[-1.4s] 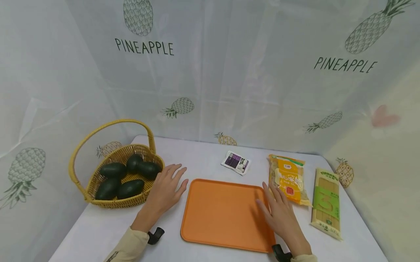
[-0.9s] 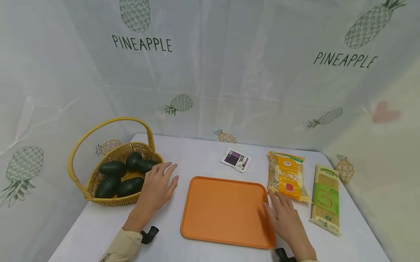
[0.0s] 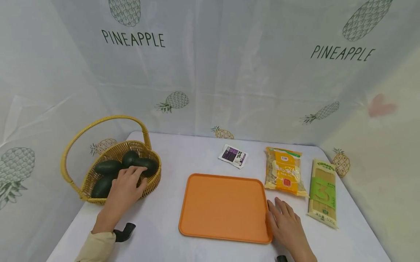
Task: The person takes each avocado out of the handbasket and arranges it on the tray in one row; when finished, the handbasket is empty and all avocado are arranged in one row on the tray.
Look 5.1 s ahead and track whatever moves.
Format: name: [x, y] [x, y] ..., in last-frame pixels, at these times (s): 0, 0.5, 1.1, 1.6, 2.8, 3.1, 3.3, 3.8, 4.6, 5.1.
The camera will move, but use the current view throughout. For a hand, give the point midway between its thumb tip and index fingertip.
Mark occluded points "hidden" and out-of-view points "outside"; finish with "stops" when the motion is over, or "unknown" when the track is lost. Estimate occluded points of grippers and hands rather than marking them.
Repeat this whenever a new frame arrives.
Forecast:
dark green avocado: [128, 185] [132, 183] [130, 183] [132, 182] [147, 170] [156, 170] [159, 172] [173, 179] [187, 195] [193, 195]
left hand: [144, 176] [134, 183] [133, 185] [135, 183] [147, 171] [156, 173] [159, 174] [174, 182] [194, 198] [201, 199]

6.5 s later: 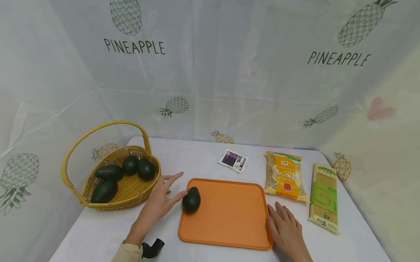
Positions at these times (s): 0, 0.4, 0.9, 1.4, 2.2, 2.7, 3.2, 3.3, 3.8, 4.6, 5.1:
left hand: [185, 185] [176, 180] [160, 171] [149, 169] [146, 170] [149, 172] [151, 174] [151, 174] [150, 173] [145, 164] [147, 164]

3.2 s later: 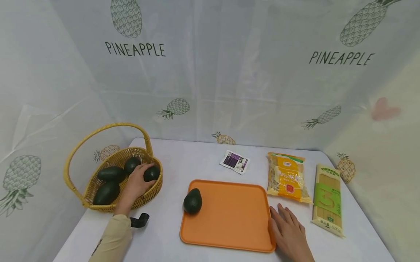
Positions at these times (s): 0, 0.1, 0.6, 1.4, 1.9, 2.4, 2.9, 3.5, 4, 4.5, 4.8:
dark green avocado: [151, 173] [151, 173] [150, 173] [146, 167] [151, 165] [157, 165] [166, 167] [171, 170] [175, 172] [178, 174] [182, 175]
left hand: [152, 175] [153, 175] [152, 174] [146, 166] [148, 165] [155, 166] [164, 169] [169, 174] [173, 177] [178, 180] [183, 182]

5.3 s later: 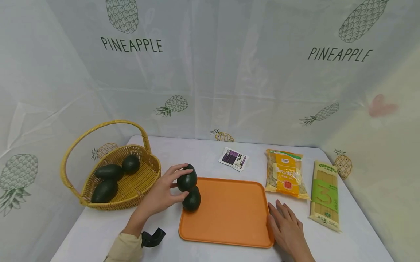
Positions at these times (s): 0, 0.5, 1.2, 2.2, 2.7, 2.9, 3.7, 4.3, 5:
dark green avocado: [187, 178] [191, 180] [200, 184] [218, 198] [221, 199] [220, 199] [211, 196] stops
left hand: [191, 184] [197, 186] [207, 190] [225, 206] [227, 209] [227, 211] [218, 208] [220, 208] [218, 197]

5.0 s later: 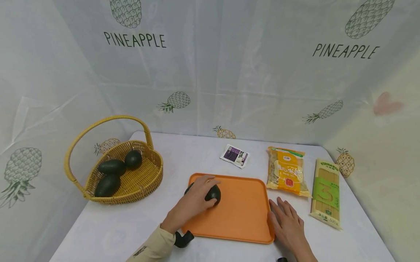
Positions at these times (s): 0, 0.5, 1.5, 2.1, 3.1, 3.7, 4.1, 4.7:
dark green avocado: [108, 186] [108, 186] [108, 186] [108, 186] [108, 186] [108, 186] [107, 184] [128, 180]
left hand: [220, 193] [211, 184] [185, 176] [168, 173] [145, 174] [129, 176] [126, 177] [126, 180]

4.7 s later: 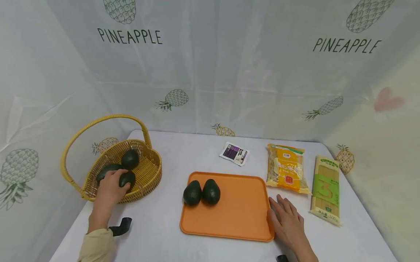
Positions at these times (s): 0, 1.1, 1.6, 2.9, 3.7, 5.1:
dark green avocado: [125, 180] [143, 173] [143, 173] [150, 163] [162, 163] [206, 178]
left hand: [124, 180] [144, 176] [144, 175] [147, 166] [158, 170] [208, 185]

